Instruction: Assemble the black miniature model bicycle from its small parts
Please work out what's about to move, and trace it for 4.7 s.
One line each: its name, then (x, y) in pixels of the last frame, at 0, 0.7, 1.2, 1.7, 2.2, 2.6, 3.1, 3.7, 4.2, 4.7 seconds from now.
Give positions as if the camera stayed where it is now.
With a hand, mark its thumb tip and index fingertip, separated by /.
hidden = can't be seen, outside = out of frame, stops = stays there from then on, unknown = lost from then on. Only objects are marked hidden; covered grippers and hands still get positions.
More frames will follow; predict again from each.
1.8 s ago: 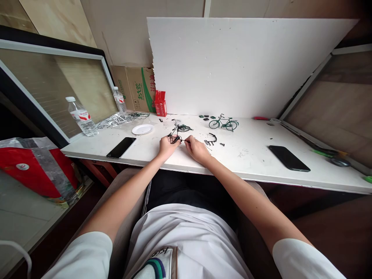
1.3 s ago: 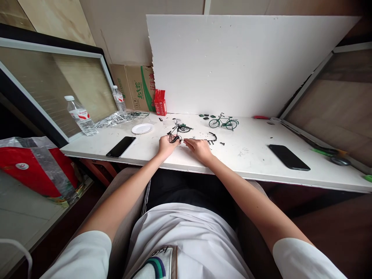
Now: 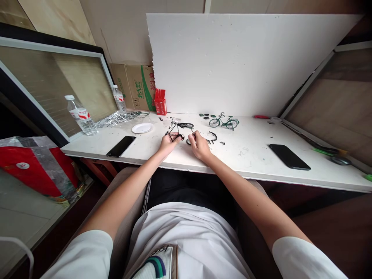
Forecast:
black miniature bicycle frame: (176, 130) (178, 131) (178, 130) (178, 132) (178, 132) (176, 130) (178, 131) (181, 132) (184, 133) (186, 135)
small thin screwdriver: (193, 134) (192, 133) (187, 135) (186, 137) (188, 136) (197, 130) (226, 133) (225, 133) (215, 135) (204, 128)
tiny black bicycle pedal: (223, 143) (223, 143) (223, 143) (223, 143) (223, 143) (223, 143) (223, 143) (222, 143) (216, 139) (191, 137)
left hand: (182, 137)/(178, 134) (182, 137)/(176, 134) (181, 135)/(179, 135) (177, 130)/(182, 137) (181, 133)/(182, 136) (176, 133)/(178, 134) (175, 133)/(178, 135) (178, 133)/(180, 136) (181, 135)/(183, 138) (184, 137)/(184, 142)
right hand: (189, 136)/(191, 139) (189, 141)/(186, 140) (190, 143)/(183, 139) (190, 144)/(183, 141) (190, 144)/(185, 139) (193, 136)/(196, 136) (223, 145)/(226, 140) (221, 145)/(227, 140) (217, 138)/(221, 135) (192, 135)/(204, 133)

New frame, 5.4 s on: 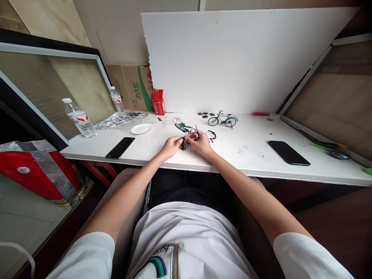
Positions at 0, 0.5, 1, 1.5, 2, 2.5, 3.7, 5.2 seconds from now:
black miniature bicycle frame: (185, 136) (186, 135) (186, 135) (186, 135) (186, 134) (185, 134) (184, 133) (176, 130)
small thin screwdriver: (197, 131) (197, 131) (196, 133) (195, 135) (194, 134) (207, 126) (207, 135) (204, 135)
left hand: (185, 139)/(186, 141) (186, 141)/(186, 139) (186, 141)/(186, 139) (186, 141)/(187, 140) (185, 139)/(187, 139) (184, 137)/(185, 138) (184, 138)/(184, 137) (176, 132)/(175, 131)
right hand: (186, 137)/(197, 138) (186, 137)/(198, 138) (186, 137)/(197, 138) (186, 138)/(196, 140) (186, 139)/(194, 140) (198, 128)/(205, 131) (204, 147)/(209, 141) (203, 146)/(204, 142)

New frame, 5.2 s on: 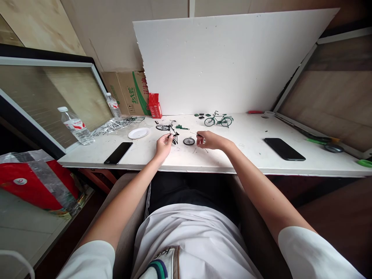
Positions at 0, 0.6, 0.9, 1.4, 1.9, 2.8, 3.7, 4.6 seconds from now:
black miniature bicycle frame: (173, 133) (174, 134) (175, 134) (175, 134) (175, 134) (175, 135) (179, 135) (185, 137)
small thin screwdriver: (201, 136) hidden hidden hidden hidden hidden (193, 129) (192, 135)
left hand: (174, 135)/(172, 134) (175, 136)/(174, 136) (176, 136)/(175, 136) (177, 137)/(175, 136) (177, 137)/(176, 137) (177, 137)/(176, 136) (180, 138)/(179, 136) (186, 142)/(186, 139)
right hand: (201, 146)/(201, 143) (198, 152)/(198, 147) (198, 153)/(197, 147) (198, 152)/(196, 149) (198, 149)/(198, 147) (199, 152)/(198, 149) (191, 141)/(197, 137) (187, 143)/(190, 140)

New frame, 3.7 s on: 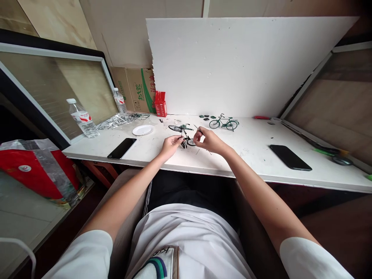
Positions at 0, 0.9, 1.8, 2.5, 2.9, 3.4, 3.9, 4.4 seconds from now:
black miniature bicycle frame: (184, 135) (189, 137) stops
left hand: (184, 138)/(183, 136) (190, 142)/(190, 140) stops
right hand: (196, 142)/(202, 138) (192, 143)/(195, 140) (191, 144)/(196, 139) (191, 144)/(200, 137) stops

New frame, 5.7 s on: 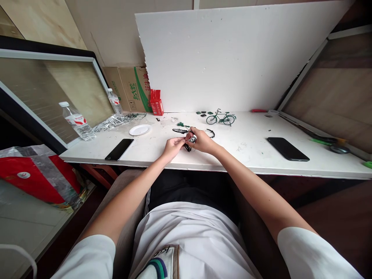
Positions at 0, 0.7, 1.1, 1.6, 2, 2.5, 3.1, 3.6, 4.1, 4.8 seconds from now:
small thin screwdriver: (192, 135) (196, 126) (194, 132) (191, 134) (190, 134) (190, 134) (189, 135) (188, 136) stops
right hand: (187, 142)/(191, 138) (192, 126)/(191, 126) (192, 130)/(192, 132) (190, 134)/(189, 136) (190, 134)/(189, 136) (191, 134)/(188, 136) (189, 136)/(187, 135) (191, 136)/(184, 135) (187, 136)/(186, 136) (187, 135)/(192, 140)

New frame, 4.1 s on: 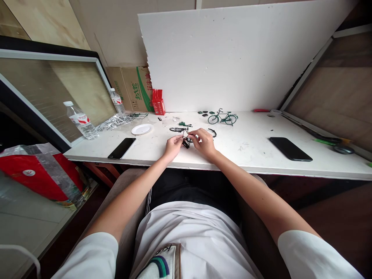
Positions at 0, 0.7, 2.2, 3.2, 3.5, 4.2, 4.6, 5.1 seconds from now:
left hand: (183, 138)/(184, 135) (184, 137)/(183, 134) (180, 137)/(179, 134) (179, 137)/(179, 134) (180, 138)/(180, 135) (179, 138)/(179, 135) (180, 138)/(179, 135) (178, 138)/(174, 133)
right hand: (189, 136)/(188, 136) (189, 135)/(194, 139) (187, 138)/(192, 143) (185, 140)/(189, 140) (186, 139)/(189, 141) (185, 140)/(188, 139) (184, 140)/(189, 140) (185, 141)/(186, 140)

